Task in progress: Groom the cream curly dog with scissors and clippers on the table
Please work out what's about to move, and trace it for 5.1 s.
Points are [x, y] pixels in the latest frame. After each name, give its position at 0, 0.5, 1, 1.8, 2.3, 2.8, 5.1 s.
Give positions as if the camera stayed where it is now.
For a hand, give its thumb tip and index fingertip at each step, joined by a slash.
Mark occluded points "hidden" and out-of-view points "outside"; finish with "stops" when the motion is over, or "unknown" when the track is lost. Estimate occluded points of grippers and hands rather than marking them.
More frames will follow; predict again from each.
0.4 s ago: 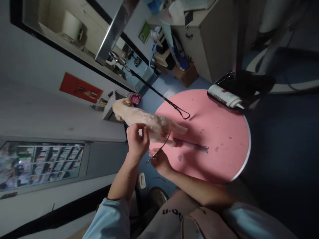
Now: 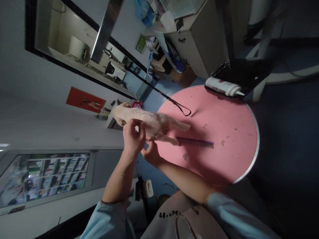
curved metal grooming scissors: [151, 139] [150, 142] [153, 153] [163, 151] [167, 146] [182, 141] [177, 144]
cream curly dog: [142, 119] [141, 120] [138, 117] [135, 115] [135, 115] [133, 115] [124, 122]
left hand: [141, 123]/[142, 126] [138, 129]/[139, 130] [137, 137]/[138, 138] [141, 143]/[142, 144] [144, 143]/[145, 143] [151, 143]/[152, 143] [159, 115]/[167, 115]
right hand: [140, 147]/[143, 141] [139, 155]/[140, 149] [150, 164]/[148, 157] [164, 161]/[160, 155] [171, 156]/[166, 152] [191, 149]/[184, 148] [185, 164]/[175, 152]

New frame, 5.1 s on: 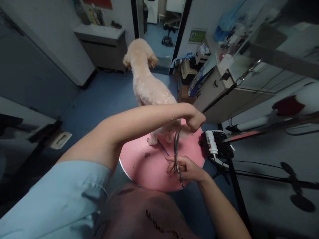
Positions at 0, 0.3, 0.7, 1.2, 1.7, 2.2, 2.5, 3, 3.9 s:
curved metal grooming scissors: [176, 157] [172, 150] [158, 158] [157, 138] [158, 125] [150, 129] [147, 133] [148, 137] [154, 143]
cream curly dog: [152, 92] [151, 89] [154, 91] [166, 101] [164, 113] [174, 108] [177, 112] [178, 110] [178, 105]
left hand: [189, 129]/[191, 134] [190, 129]/[192, 133] [189, 126]/[185, 127] [185, 122]/[181, 121] [183, 125]/[178, 122] [179, 126]/[174, 124] [174, 127]/[170, 127] [172, 126]/[169, 128] [174, 132]/[171, 133]
right hand: [176, 178]/[165, 158] [165, 170]/[161, 154] [146, 160]/[146, 161] [143, 134]/[148, 129] [147, 115]/[152, 117] [134, 126]/[144, 124] [130, 133]/[139, 130] [134, 140]/[140, 136] [148, 148]/[150, 143]

